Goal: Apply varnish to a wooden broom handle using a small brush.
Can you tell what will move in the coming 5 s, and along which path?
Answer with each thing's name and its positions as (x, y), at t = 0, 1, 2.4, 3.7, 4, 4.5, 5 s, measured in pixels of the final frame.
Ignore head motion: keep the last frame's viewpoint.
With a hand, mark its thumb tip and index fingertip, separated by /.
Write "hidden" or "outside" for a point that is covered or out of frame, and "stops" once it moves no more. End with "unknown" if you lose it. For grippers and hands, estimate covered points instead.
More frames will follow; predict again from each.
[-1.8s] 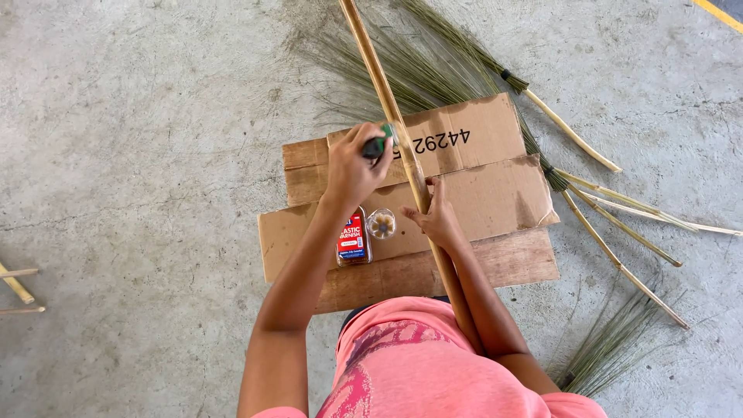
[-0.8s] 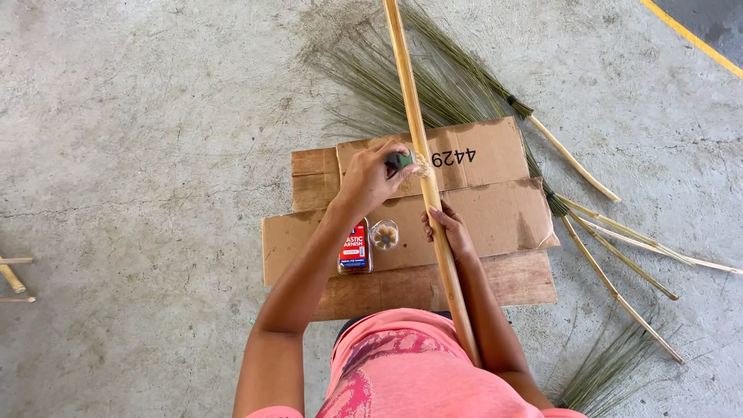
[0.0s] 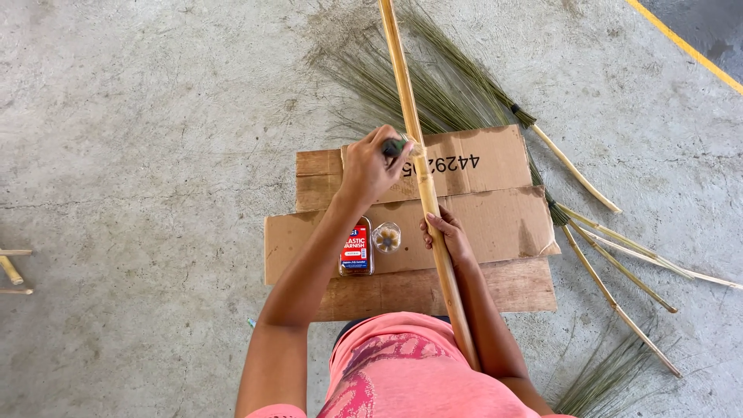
green and black paintbrush: (401, 147) (376, 132) (392, 176) (381, 167) (376, 173) (378, 171) (370, 214)
left hand: (413, 146)/(400, 148) (385, 136)/(382, 133) (390, 181)/(393, 177) (388, 165)/(380, 164) (381, 164)/(376, 172) (386, 162)/(380, 170) (381, 208)/(374, 214)
right hand: (431, 215)/(424, 203) (432, 214)/(425, 203) (432, 219)/(446, 196) (414, 228)/(428, 204) (417, 223)/(432, 200) (415, 223)/(424, 200) (432, 219)/(442, 198)

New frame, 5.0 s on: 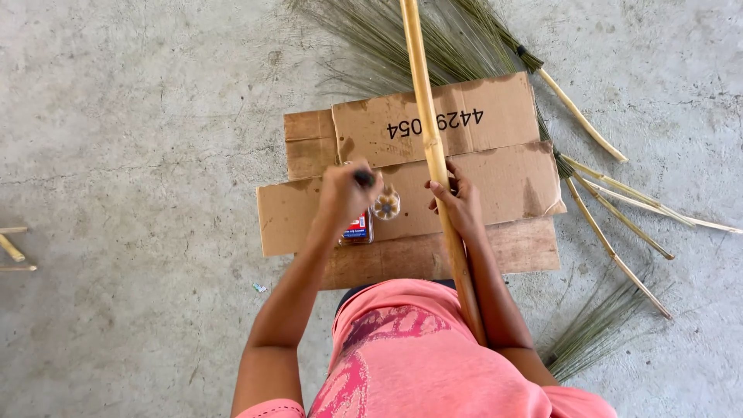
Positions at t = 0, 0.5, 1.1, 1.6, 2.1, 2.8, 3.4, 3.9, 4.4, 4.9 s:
long wooden broom handle: (434, 153) (434, 154) (433, 155) (429, 154) (426, 154) (423, 153) (412, 158) stops
green and black paintbrush: (367, 181) (384, 199) (379, 199) (358, 136) (399, 134) (396, 123) (367, 113) (384, 138) (390, 149) (401, 156)
left hand: (378, 174)/(371, 181) (394, 195)/(383, 193) (389, 197)/(376, 201) (364, 124)/(356, 140) (406, 121)/(398, 133) (404, 106)/(395, 119) (376, 105)/(368, 111) (396, 132)/(390, 138) (404, 143)/(397, 150) (412, 146)/(405, 152)
right hand: (433, 183)/(444, 158) (434, 184)/(445, 160) (431, 185)/(443, 160) (427, 186)/(440, 164) (422, 187)/(435, 165) (419, 191)/(434, 169) (421, 186)/(419, 171) (410, 189)/(422, 172) (409, 195)/(425, 170) (409, 191)/(426, 166)

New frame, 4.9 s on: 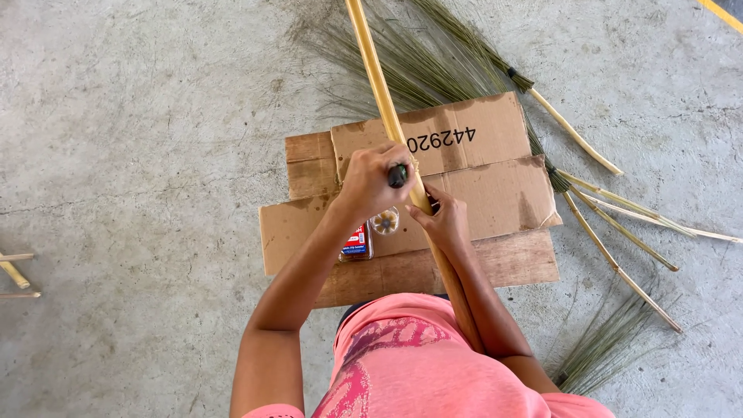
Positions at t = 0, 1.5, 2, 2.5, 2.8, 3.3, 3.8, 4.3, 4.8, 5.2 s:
long wooden broom handle: (413, 176) (408, 155) (409, 154) (402, 163) (406, 157) (401, 157) (405, 159) (403, 158) (405, 160) (421, 165)
green and black paintbrush: (399, 174) (364, 120) (373, 132) (379, 139) (383, 138) (382, 133) (364, 133) (367, 133) (349, 126) (377, 220)
left hand: (409, 165)/(403, 170) (372, 110)/(366, 118) (382, 123)/(377, 129) (387, 132)/(380, 135) (391, 132)/(385, 135) (393, 122)/(386, 122) (375, 126)/(368, 131) (376, 123)/(370, 129) (358, 119)/(352, 118) (387, 216)/(375, 220)
right hand: (408, 208)/(425, 184) (409, 165)/(416, 148) (405, 182)/(419, 161) (402, 197)/(416, 168) (408, 190)/(414, 173) (399, 186)/(408, 175) (402, 189)/(410, 176) (401, 188)/(408, 185) (405, 194)/(415, 176) (417, 190)/(427, 171)

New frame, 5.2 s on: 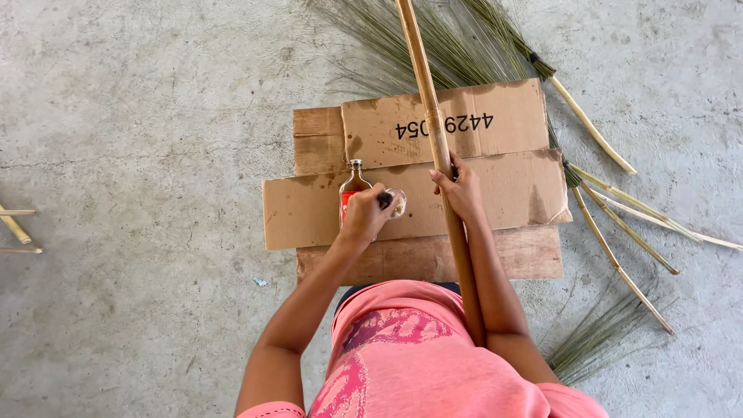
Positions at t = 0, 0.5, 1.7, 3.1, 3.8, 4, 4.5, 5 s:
long wooden broom handle: (439, 145) (438, 144) (428, 144) (418, 149) (428, 144) (428, 147) (420, 151) (420, 150)
green and black paintbrush: (388, 201) (393, 196) (402, 102) (419, 125) (373, 106) (382, 118) (403, 133) (393, 120)
left hand: (399, 197)/(385, 201) (402, 194)/(391, 197) (413, 93)/(406, 100) (426, 122)/(418, 131) (385, 100)/(378, 110) (389, 104)/(384, 115) (412, 132)/(403, 139) (406, 115)/(396, 129)
right hand: (432, 172)/(444, 151) (430, 172)/(442, 150) (422, 173)/(435, 158) (412, 181)/(420, 159) (440, 171)/(432, 151) (442, 170)/(434, 147) (420, 178)/(422, 163) (416, 188)/(436, 154)

